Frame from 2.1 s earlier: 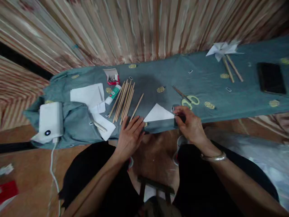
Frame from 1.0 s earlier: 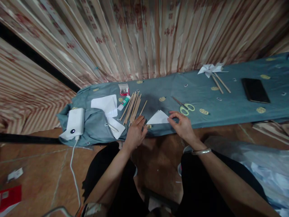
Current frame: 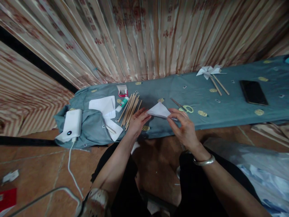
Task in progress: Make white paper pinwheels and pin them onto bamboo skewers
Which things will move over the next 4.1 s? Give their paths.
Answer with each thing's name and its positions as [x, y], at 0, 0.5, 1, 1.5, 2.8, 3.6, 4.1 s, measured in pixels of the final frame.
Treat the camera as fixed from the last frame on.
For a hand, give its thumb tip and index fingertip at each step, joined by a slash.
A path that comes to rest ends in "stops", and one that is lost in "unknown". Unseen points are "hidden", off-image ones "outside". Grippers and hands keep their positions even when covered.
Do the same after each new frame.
white creased paper square: [159, 110] [158, 119] [160, 111] [155, 105] [145, 99] [147, 100] [146, 100]
green-handled scissors: [182, 107] [182, 107] [183, 108] [178, 105] [159, 121] stops
left hand: [148, 113]/[146, 109] [152, 115]/[150, 109] [153, 111]/[150, 111] [147, 107]/[147, 106] [137, 102]/[137, 100] stops
right hand: [169, 119]/[167, 118] [170, 123]/[165, 121] [181, 110]/[181, 108] [177, 105]/[180, 105] [159, 125]/[154, 123] stops

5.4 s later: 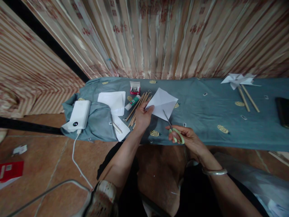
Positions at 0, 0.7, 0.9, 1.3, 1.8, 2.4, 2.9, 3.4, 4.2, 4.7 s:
white creased paper square: [162, 104] [164, 106] [164, 106] [164, 106] [158, 101] [173, 122] [179, 112] [171, 110] [158, 104] [162, 105]
green-handled scissors: [173, 129] [173, 128] [173, 128] [173, 128] [177, 130] [193, 116] [203, 112] [193, 113] [175, 134] [174, 133]
left hand: [154, 106]/[153, 104] [156, 108]/[156, 105] [156, 107]/[156, 105] [155, 107]/[155, 105] [151, 104]/[150, 102] [165, 118]/[164, 111] [165, 107]/[170, 109] [181, 119]/[176, 114] [162, 107]/[155, 101] [164, 109]/[159, 104]
right hand: [171, 133]/[165, 130] [171, 132]/[165, 129] [170, 132]/[166, 129] [170, 131]/[165, 129] [176, 134]/[170, 132] [182, 122]/[186, 115] [189, 114]/[195, 111] [181, 115]/[186, 112] [170, 140]/[166, 136] [171, 138]/[166, 136]

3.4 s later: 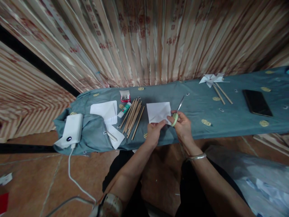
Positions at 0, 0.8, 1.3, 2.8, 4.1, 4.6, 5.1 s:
white creased paper square: [159, 113] [147, 109] [151, 109] [150, 110] [155, 111] [154, 112] [152, 112]
green-handled scissors: [177, 113] [165, 134] [164, 133] [165, 133] [165, 131] [165, 132] [165, 134]
left hand: [167, 119]/[164, 116] [151, 111]/[144, 106] [153, 113]/[149, 109] [152, 114]/[149, 110] [156, 118]/[152, 117] [156, 118]/[154, 120] [154, 117]/[151, 115]
right hand: [167, 116]/[172, 113] [161, 140]/[158, 137] [161, 138]/[158, 137] [160, 140]/[158, 136] [160, 137]/[159, 134] [160, 138]/[159, 135] [160, 139]/[160, 138]

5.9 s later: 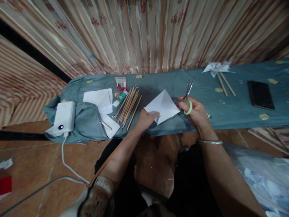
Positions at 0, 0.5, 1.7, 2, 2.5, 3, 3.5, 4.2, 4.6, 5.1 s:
white creased paper square: [162, 107] [169, 102] [152, 98] [153, 98] [155, 99] [154, 98] [155, 99] [156, 100] stops
green-handled scissors: [187, 100] [187, 101] [167, 125] stops
left hand: [158, 113]/[158, 111] [159, 105]/[160, 108] [148, 98]/[147, 99] [149, 98]/[149, 99] [151, 99]/[150, 101] [151, 98]/[149, 100] [152, 98]/[150, 100] [153, 100]/[152, 102] [154, 100]/[153, 103] [154, 100]/[154, 104]
right hand: [177, 103]/[178, 100] [174, 104]/[179, 100] [163, 130]/[160, 130] [163, 128]/[160, 129] stops

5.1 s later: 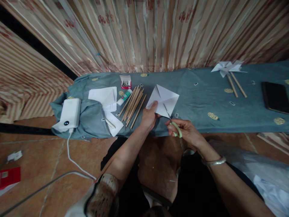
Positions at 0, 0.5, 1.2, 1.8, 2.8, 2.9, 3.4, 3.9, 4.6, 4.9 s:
white creased paper square: [163, 101] [162, 100] [158, 100] [168, 111] [175, 113] [176, 113] [182, 103] [165, 102] [160, 101] [157, 98]
green-handled scissors: [173, 123] [172, 123] [192, 116] [195, 107] [200, 107] [202, 106] [211, 103] [189, 106] [178, 110] [176, 114]
left hand: [160, 99]/[158, 104] [160, 98]/[158, 104] [155, 99]/[152, 98] [168, 109]/[165, 109] [165, 115]/[161, 118] [164, 115]/[161, 118] [158, 107]/[157, 108] [180, 116]/[178, 110] [162, 107]/[160, 105] [159, 104]/[157, 100]
right hand: [167, 127]/[166, 128] [166, 126]/[166, 128] [186, 120]/[182, 119] [181, 110]/[185, 107] [187, 112]/[191, 106] [188, 112]/[191, 106] [195, 105]/[199, 102] [175, 107]/[179, 105] [165, 112]/[171, 110] [171, 113]/[169, 117]

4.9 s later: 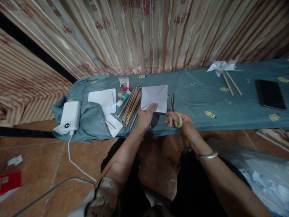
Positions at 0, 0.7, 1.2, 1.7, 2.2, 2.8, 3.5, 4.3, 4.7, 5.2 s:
white creased paper square: [154, 99] [158, 101] [159, 101] [159, 101] [159, 101] [159, 101] [161, 103] stops
green-handled scissors: [174, 113] [174, 124] stops
left hand: [157, 104]/[155, 100] [160, 105]/[157, 99] [160, 105]/[157, 99] [161, 106]/[158, 100] [161, 106]/[158, 100] [161, 106]/[157, 100] [162, 108]/[159, 106] stops
right hand: [169, 113]/[167, 117] [170, 126]/[166, 129] [170, 125]/[167, 129] [171, 126]/[167, 129] [170, 126]/[167, 129] [170, 127]/[168, 128] [170, 128]/[168, 129] [169, 127]/[167, 128] [169, 128]/[168, 128] [170, 130]/[168, 129]

